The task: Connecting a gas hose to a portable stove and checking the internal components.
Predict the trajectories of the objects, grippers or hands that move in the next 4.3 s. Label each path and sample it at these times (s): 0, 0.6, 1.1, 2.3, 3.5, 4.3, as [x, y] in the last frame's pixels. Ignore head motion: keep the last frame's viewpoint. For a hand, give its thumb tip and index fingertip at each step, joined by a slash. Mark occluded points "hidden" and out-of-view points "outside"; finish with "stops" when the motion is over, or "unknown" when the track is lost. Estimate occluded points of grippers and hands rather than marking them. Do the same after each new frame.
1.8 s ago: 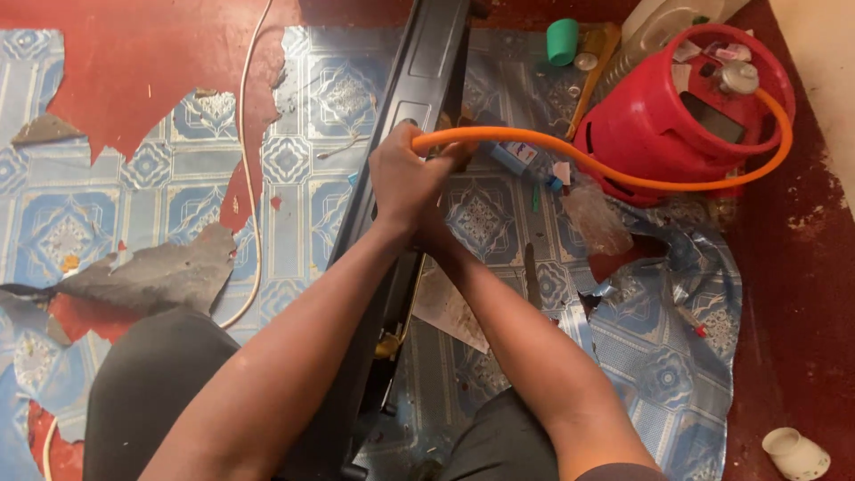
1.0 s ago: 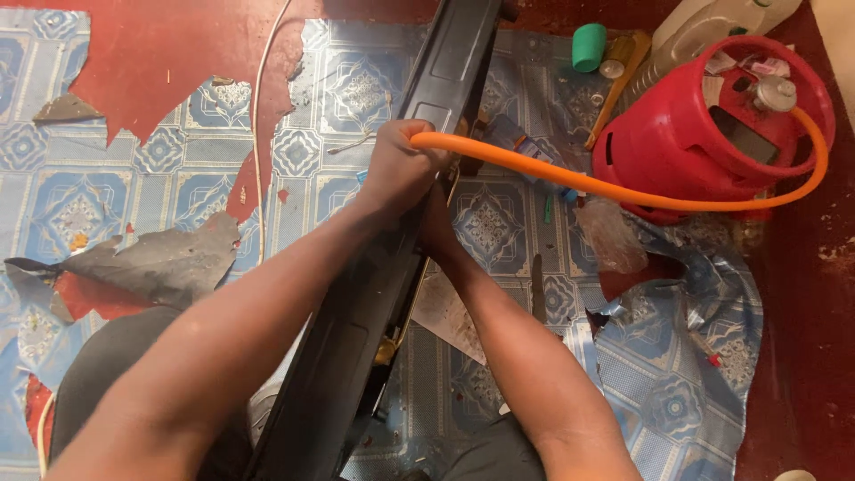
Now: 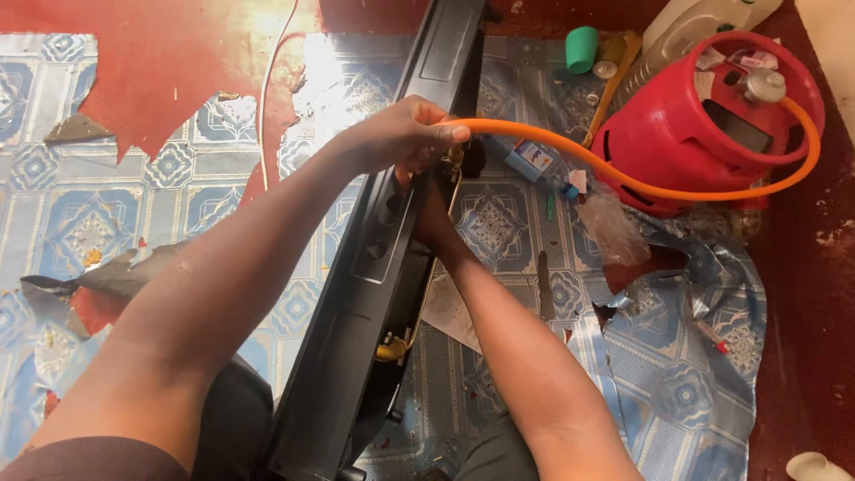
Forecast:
black two-burner gas stove: [391, 234] [387, 221] [409, 234] [421, 226] [456, 255] [478, 256]
orange gas hose: [641, 187] [626, 175] [643, 198] [658, 199] [678, 170] [661, 180]
left hand: [464, 134]/[450, 153] [462, 133]/[438, 150] [500, 140]/[467, 158] [529, 168]/[513, 144] [569, 192]/[557, 177] [556, 207]/[546, 201]
right hand: [390, 191]/[392, 187] [385, 191]/[382, 191] [455, 192]/[464, 184] [591, 168]/[591, 165] [619, 214]/[642, 175] [600, 212]/[635, 182]

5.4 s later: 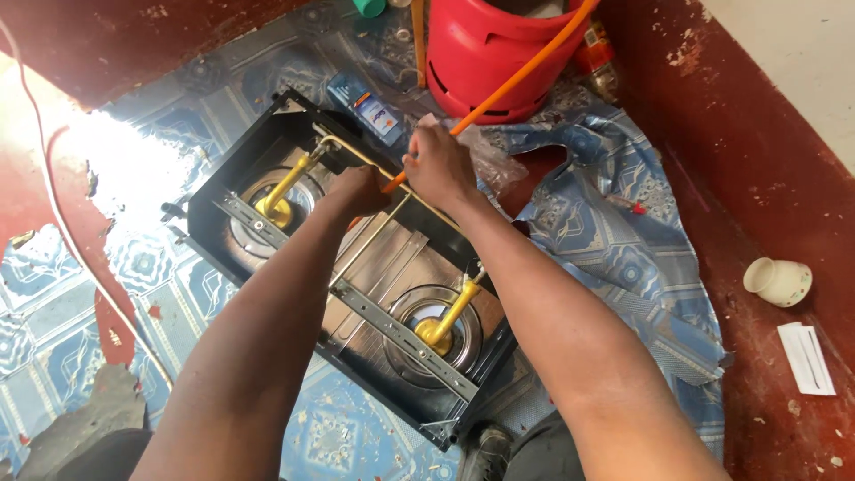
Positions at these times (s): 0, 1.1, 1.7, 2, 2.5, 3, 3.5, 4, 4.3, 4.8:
black two-burner gas stove: [354, 267] [362, 264] [341, 278] [331, 275] [311, 272] [296, 277] [290, 272] [359, 251] [374, 248] [381, 239]
orange gas hose: [481, 107] [421, 156] [395, 168] [389, 157] [377, 168] [371, 172] [358, 185] [421, 176] [446, 170] [447, 167]
left hand: [388, 197]/[378, 186] [320, 291]/[304, 297] [289, 243]/[286, 260] [181, 173]/[168, 176] [179, 202]/[240, 205] [189, 179]/[215, 198] [159, 146]/[172, 166] [255, 115]/[243, 105] [278, 114]/[278, 91] [315, 135]/[293, 104]
right hand: [406, 158]/[417, 144] [310, 369]/[320, 336] [296, 349]/[310, 345] [274, 322]/[287, 310] [230, 268]/[248, 272] [230, 246]/[242, 234] [213, 199]/[219, 211] [307, 159]/[312, 167] [301, 168]/[329, 152] [317, 214]/[352, 114]

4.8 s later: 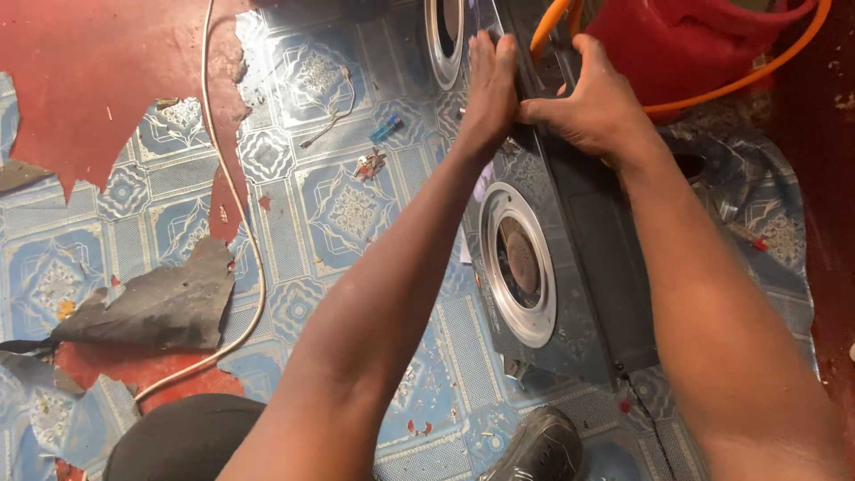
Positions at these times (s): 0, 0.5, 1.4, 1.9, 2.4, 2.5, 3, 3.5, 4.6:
black two-burner gas stove: [548, 174] [550, 169] [549, 170] [553, 169] [562, 166] [556, 161] [517, 141] [465, 112] [479, 112]
orange gas hose: [668, 107] [682, 107] [694, 103] [694, 103] [700, 96] [682, 100] [648, 94] [655, 79] [688, 78]
left hand: [519, 58]/[501, 27] [469, 94]/[475, 89] [448, 32]/[471, 62] [438, 19]/[479, 49] [555, 47]/[501, 45] [543, 50]/[501, 46] [499, 19]/[478, 30] outside/[457, 15] [538, 19]/outside
right hand: [524, 119]/[587, 35] [525, 114]/[587, 35] [534, 107]/[597, 33] [536, 106]/[600, 31] [582, 70]/[569, 87] [568, 77]/[564, 86] [532, 51]/[520, 60] [498, 30]/[483, 36] [605, 35]/[596, 24]

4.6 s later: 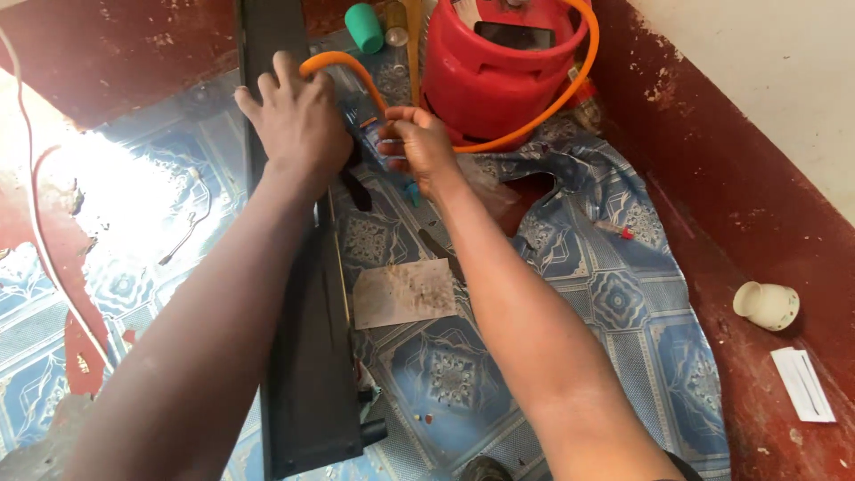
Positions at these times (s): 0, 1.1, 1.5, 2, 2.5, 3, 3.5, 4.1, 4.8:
black two-burner gas stove: [297, 220] [307, 172] [306, 177] [311, 195] [317, 208] [305, 220] [246, 228] [227, 244] [168, 302]
orange gas hose: [468, 148] [464, 127] [464, 127] [467, 157] [455, 217] [434, 283] [375, 341] [372, 344] [335, 388]
red gas cylinder: [497, 64] [498, 55] [500, 60] [502, 70] [496, 116] [478, 168] [414, 207] [413, 213] [364, 241]
left hand: [322, 126]/[316, 96] [352, 113]/[367, 43] [351, 119]/[349, 39] [345, 110]/[349, 51] [349, 105]/[341, 57] [334, 110]/[320, 64] [273, 131]/[245, 85] [243, 198]/[178, 101] [148, 255]/[64, 206]
right hand: [392, 122]/[385, 111] [482, 86]/[494, 29] [487, 67]/[495, 33] [472, 104]/[493, 91] [451, 157]/[475, 151] [420, 225]/[436, 217] [371, 283]/[375, 278] [364, 291]/[368, 285] [307, 319]/[309, 311]

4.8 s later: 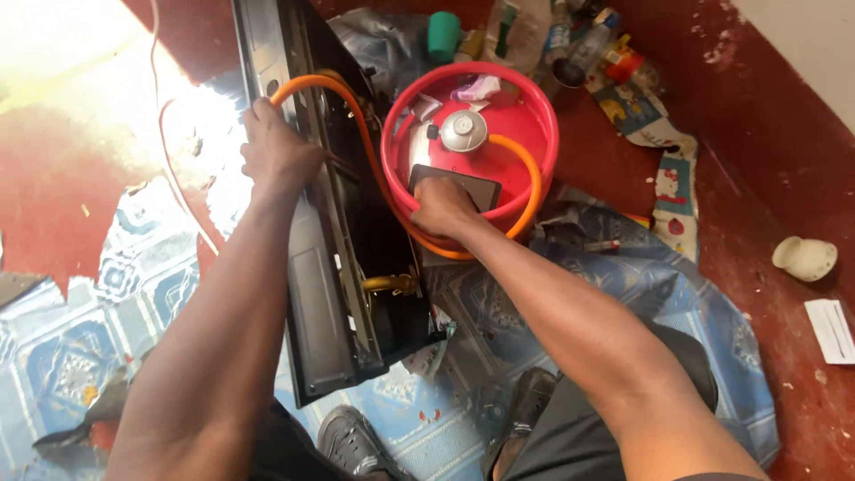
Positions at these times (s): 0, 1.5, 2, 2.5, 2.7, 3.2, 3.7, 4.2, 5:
black two-burner gas stove: [331, 187] [215, 221] [198, 219] [184, 256] [185, 268] [196, 281] [197, 275] [203, 303] [222, 296]
orange gas hose: [454, 254] [380, 294] [370, 299] [357, 316] stops
red gas cylinder: [468, 154] [368, 195] [364, 192] [361, 199] [362, 207] [366, 213] [375, 215] stops
left hand: [323, 149]/[271, 108] [239, 194]/[157, 141] [221, 168]/[116, 175] [201, 237]/[155, 209] [210, 243]/[151, 208] [263, 248]/[159, 213] [221, 271]/[157, 249] [234, 276]/[160, 277] [250, 281]/[167, 275]
right hand: [423, 212]/[423, 208] [286, 248]/[295, 237] [276, 248]/[282, 237] [271, 260]/[286, 252] [271, 267]/[284, 253] [288, 252]/[293, 237] [232, 208]/[236, 214] [194, 227]/[198, 218] [230, 231]/[233, 233]

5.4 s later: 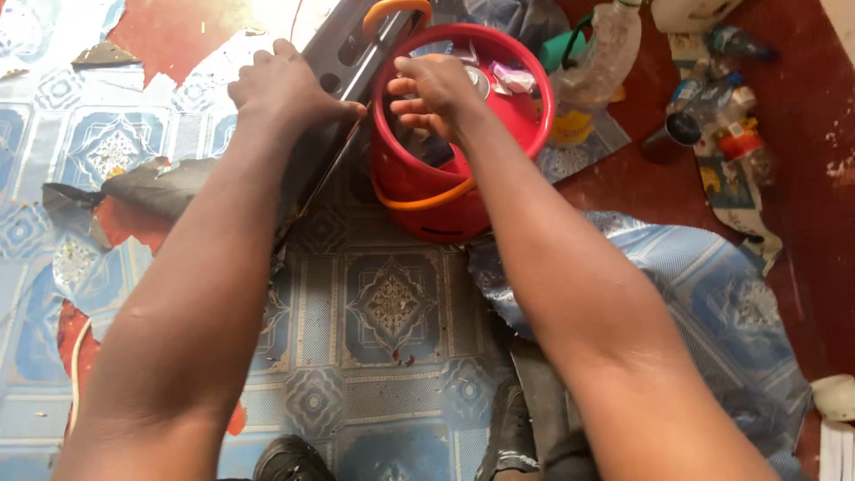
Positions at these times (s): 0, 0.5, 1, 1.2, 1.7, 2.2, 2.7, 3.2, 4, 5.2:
black two-burner gas stove: [314, 114] [316, 127] [309, 122] [317, 117] [308, 129] [307, 132] [304, 134] [304, 130] [286, 133] [279, 136]
left hand: [362, 114]/[275, 51] [371, 131]/[288, 64] [355, 126]/[293, 64] [355, 126]/[306, 75] [347, 135]/[305, 103] [359, 125]/[294, 66] [353, 134]/[293, 70] [351, 115]/[285, 56] [322, 126]/[254, 57] [305, 138]/[232, 104]
right hand: [400, 58]/[400, 66] [442, 60]/[440, 64] [470, 93]/[483, 102] [467, 89]/[481, 118] [471, 112]/[455, 125] [474, 118]/[458, 125] [472, 117]/[458, 125] [469, 117]/[455, 124] [501, 93]/[511, 81] [266, 92]/[283, 89]

